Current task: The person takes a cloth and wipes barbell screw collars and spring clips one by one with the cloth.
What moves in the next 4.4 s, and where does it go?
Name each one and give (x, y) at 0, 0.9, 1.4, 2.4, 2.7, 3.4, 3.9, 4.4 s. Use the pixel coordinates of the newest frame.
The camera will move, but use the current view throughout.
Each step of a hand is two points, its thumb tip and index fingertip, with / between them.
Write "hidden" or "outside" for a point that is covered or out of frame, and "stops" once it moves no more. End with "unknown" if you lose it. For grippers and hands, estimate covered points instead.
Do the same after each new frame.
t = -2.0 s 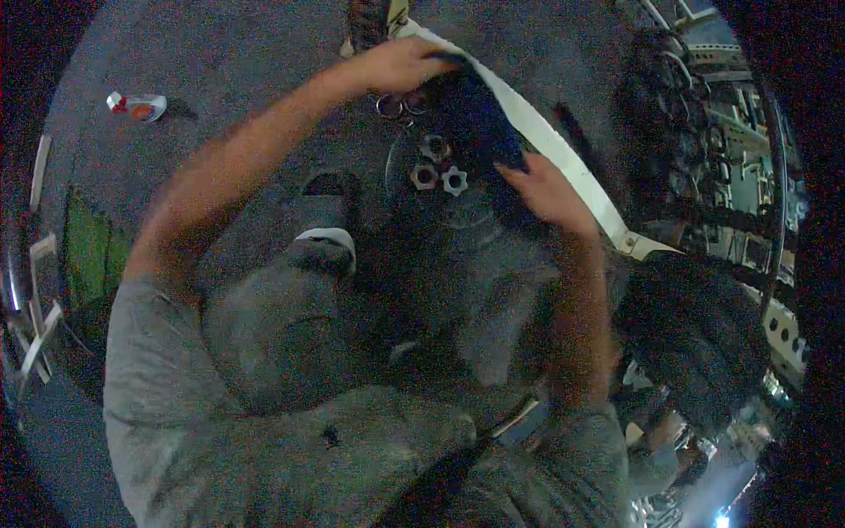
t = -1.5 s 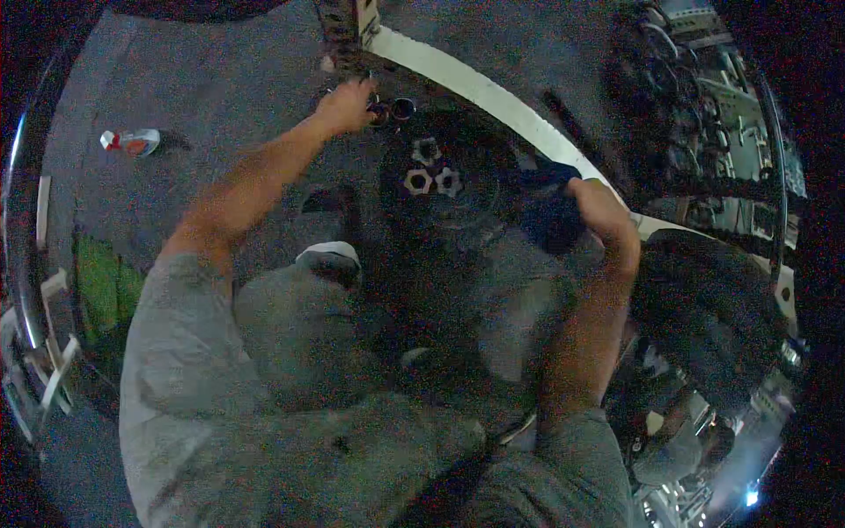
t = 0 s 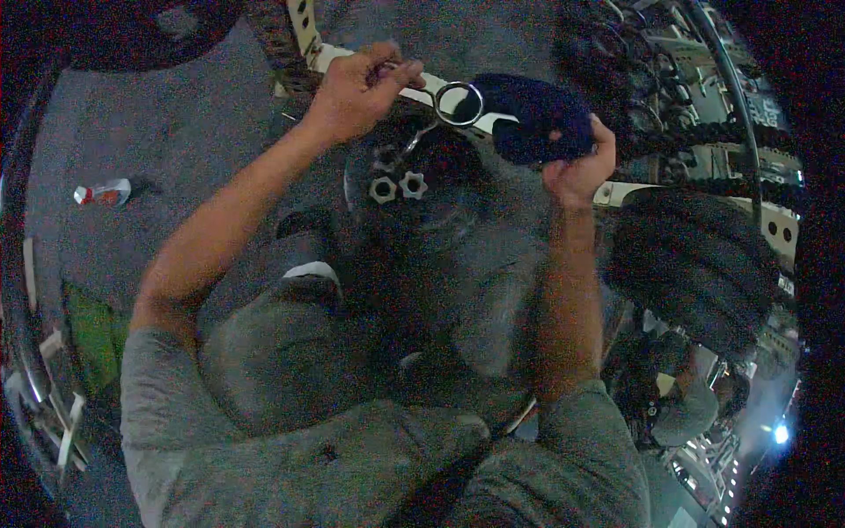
dark blue cloth: (535, 117) (465, 149) (469, 127) (463, 139) (464, 146) (466, 146) (475, 138) (475, 133)
metal spring clip: (446, 104) (447, 131) (451, 109) (449, 97) (447, 113) (453, 106) (457, 96) (448, 92)
left hand: (416, 70)/(403, 76) (461, 105)/(441, 101) (457, 134)/(433, 90) (416, 118)/(430, 95) (417, 123)/(434, 91) (430, 113)/(438, 86) (428, 100)/(441, 87) (426, 116)/(432, 91)
right hand: (593, 120)/(572, 107) (476, 136)/(487, 112) (467, 118)/(486, 90) (479, 102)/(469, 85) (467, 105)/(469, 86) (471, 105)/(480, 94) (508, 100)/(498, 83) (491, 102)/(503, 81)

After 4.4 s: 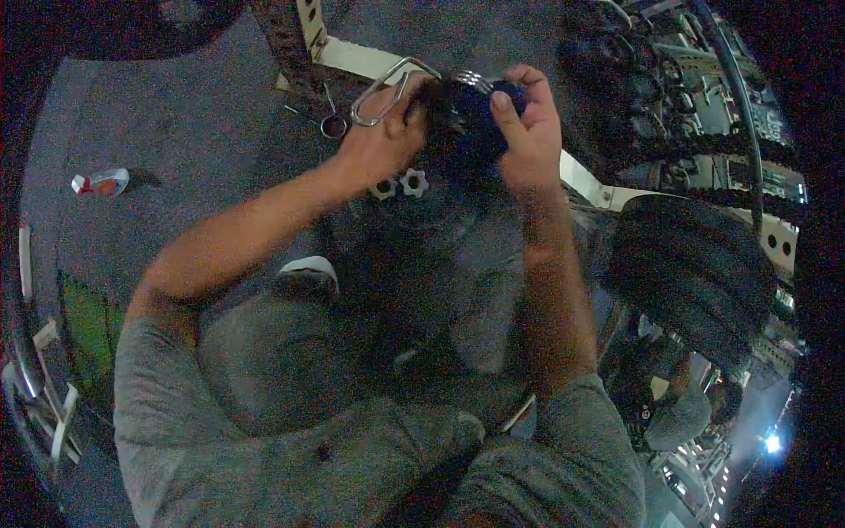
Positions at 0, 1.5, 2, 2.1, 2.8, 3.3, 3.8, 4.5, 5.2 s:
dark blue cloth: (473, 127) (441, 149) (440, 143) (440, 153) (471, 121) (445, 128) (453, 186) (435, 153) (426, 152)
metal spring clip: (446, 84) (424, 107) (427, 158) (419, 153) (400, 135) (419, 153) (431, 168) (429, 121) (434, 112)
left hand: (423, 109)/(430, 84) (395, 126)/(402, 95) (414, 134)/(445, 111) (423, 143)/(451, 125) (389, 124)/(402, 106) (406, 119)/(423, 108) (410, 130)/(408, 120) (386, 92)/(380, 80) (391, 124)/(435, 86)
right hand: (490, 95)/(503, 74) (456, 94)/(456, 96) (448, 114)/(445, 109) (448, 115)/(442, 110) (504, 98)/(493, 83) (446, 103)/(421, 92) (450, 136)/(405, 139) (467, 94)/(456, 91) (449, 107)/(420, 100)

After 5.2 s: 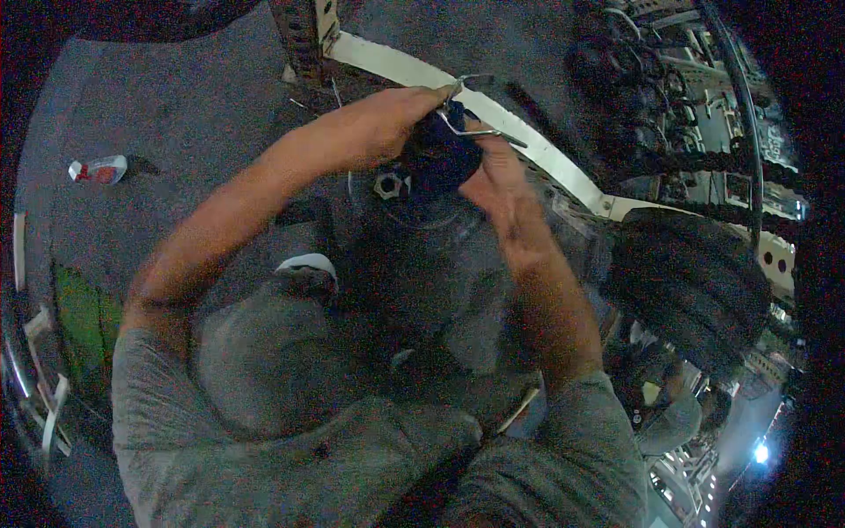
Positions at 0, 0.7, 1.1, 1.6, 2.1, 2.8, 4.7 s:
dark blue cloth: (441, 156) (424, 152) (424, 138) (433, 152) (421, 138) (465, 126) (462, 143)
metal spring clip: (452, 116) (440, 113) (431, 94) (445, 119) (414, 84) (376, 63) (432, 125)
left hand: (407, 125)/(454, 90) (403, 125)/(433, 94) (394, 105)/(417, 80) (408, 125)/(429, 104) (401, 118)/(416, 104) (359, 70)/(376, 59) (415, 124)/(425, 132)
right hand: (467, 113)/(438, 103) (441, 108)/(448, 104) (440, 121)/(443, 103) (455, 107)/(451, 107) (424, 117)/(445, 105) (529, 98)/(499, 84) (488, 95)/(485, 84)

